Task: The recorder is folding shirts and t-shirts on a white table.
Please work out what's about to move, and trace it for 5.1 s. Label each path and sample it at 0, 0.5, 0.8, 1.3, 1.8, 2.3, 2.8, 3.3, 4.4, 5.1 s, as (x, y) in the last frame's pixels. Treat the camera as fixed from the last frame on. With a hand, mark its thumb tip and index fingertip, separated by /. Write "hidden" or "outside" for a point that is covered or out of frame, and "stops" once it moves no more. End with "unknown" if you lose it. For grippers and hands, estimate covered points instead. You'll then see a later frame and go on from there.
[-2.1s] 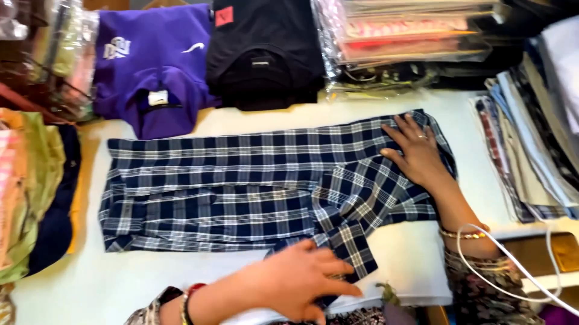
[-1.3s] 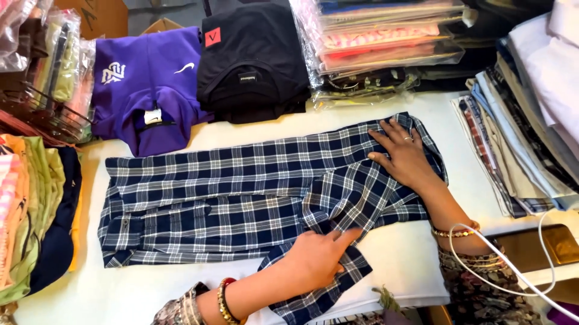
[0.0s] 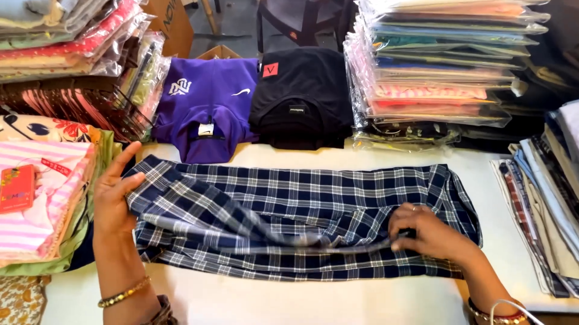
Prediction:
navy and white plaid shirt: (306, 221) (307, 222) (309, 223) (310, 221) (308, 219) (322, 223) (316, 220) (311, 225) (303, 219) (314, 217)
left hand: (141, 179)/(139, 155) (149, 174)/(152, 156) (148, 161)/(138, 160) (161, 175)/(149, 173) (160, 176)/(149, 160) (163, 181)/(157, 168) (188, 166)/(191, 151) (182, 188)/(174, 169) (367, 258)/(383, 226) (263, 192)/(252, 162)
right hand: (391, 252)/(392, 239) (404, 217)/(400, 201) (416, 212)/(414, 207) (408, 179)/(415, 177) (344, 232)/(335, 218) (360, 229)/(355, 226) (400, 183)/(400, 169) (431, 183)/(442, 169) (415, 173)/(416, 163) (377, 203)/(377, 170)

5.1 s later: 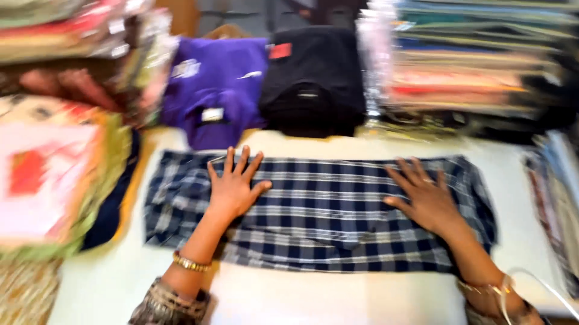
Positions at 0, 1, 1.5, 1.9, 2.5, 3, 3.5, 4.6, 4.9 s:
navy and white plaid shirt: (321, 212) (327, 205) (348, 214) (357, 216) (357, 215) (353, 216) (354, 227) (363, 211) (356, 212)
left hand: (270, 184)/(260, 153) (185, 181)/(165, 176) (240, 184)/(223, 164) (243, 186)/(243, 181) (288, 222)/(287, 188) (281, 214)/(276, 208) (273, 240)/(270, 208) (307, 275)/(310, 233) (300, 306)/(320, 271)
right hand: (387, 202)/(390, 167) (390, 198)/(393, 167) (387, 200)/(390, 171) (387, 203)/(390, 174) (381, 199)/(375, 180) (381, 199)/(375, 180) (305, 194)/(308, 162) (299, 185)/(292, 157) (284, 234)/(266, 193)

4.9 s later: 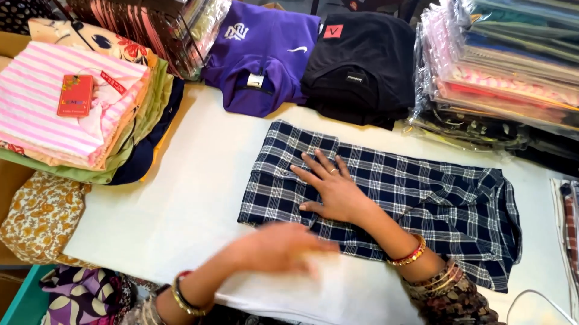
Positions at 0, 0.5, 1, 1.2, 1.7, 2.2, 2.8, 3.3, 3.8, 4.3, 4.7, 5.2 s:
navy and white plaid shirt: (385, 200) (381, 198) (380, 195) (380, 195) (382, 193) (383, 202) (379, 198) (415, 217) (431, 226) (443, 235) (428, 227) (494, 220)
left hand: (316, 280)/(339, 251) (276, 227)/(287, 212) (279, 202)/(274, 199) (279, 202)/(276, 198) (281, 233)/(275, 222) (300, 185)/(308, 161) (260, 159)/(253, 136) (340, 200)/(338, 152) (425, 226)/(435, 189) (475, 232)/(495, 201) (477, 190)/(491, 162) (494, 170)/(521, 133)
right hand: (305, 211)/(295, 168) (301, 235)/(293, 215) (321, 210)/(309, 209) (310, 215)/(296, 212) (354, 235)/(353, 235) (319, 204)/(298, 189) (332, 222)/(311, 197) (394, 197)/(379, 178) (431, 214)/(434, 192) (497, 234)/(529, 214) (482, 267)/(528, 239) (519, 288)/outside

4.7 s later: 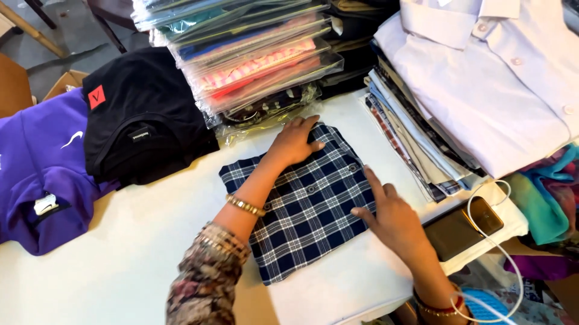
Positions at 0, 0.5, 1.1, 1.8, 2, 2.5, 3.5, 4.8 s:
navy and white plaid shirt: (303, 203) (302, 193) (125, 202) (222, 233) (229, 230) (227, 230) (215, 232) (220, 239)
left hand: (322, 144)/(318, 113) (266, 159)/(265, 114) (25, 257)/outside (138, 230)/(132, 212) (149, 212)/(137, 194) (143, 195)/(147, 189) (175, 285)/(150, 244) (171, 303)/(150, 272)
right hand: (351, 211)/(366, 165) (360, 226)/(377, 157) (232, 183)/(217, 134) (246, 178)/(244, 166) (227, 165)/(234, 142) (233, 164)/(224, 152) (278, 226)/(266, 195) (286, 241)/(286, 196)

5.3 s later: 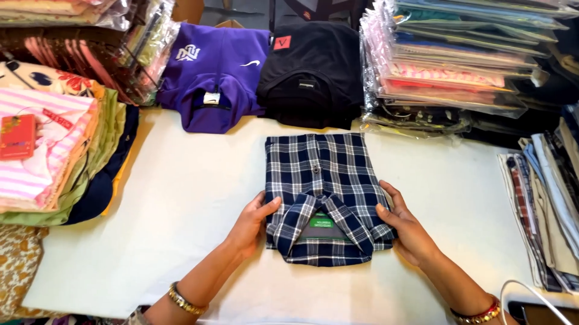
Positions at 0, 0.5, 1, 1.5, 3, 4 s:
navy and white plaid shirt: (323, 194) (323, 191) (347, 203) (413, 205) outside outside
left hand: (279, 197)/(285, 191) (278, 192)/(288, 184) (306, 183)/(311, 165) (366, 202)/(367, 181) outside/(568, 87) outside
right hand: (378, 204)/(378, 184) (371, 210)/(368, 174) (400, 229)/(401, 178) (465, 235)/(481, 193) outside outside

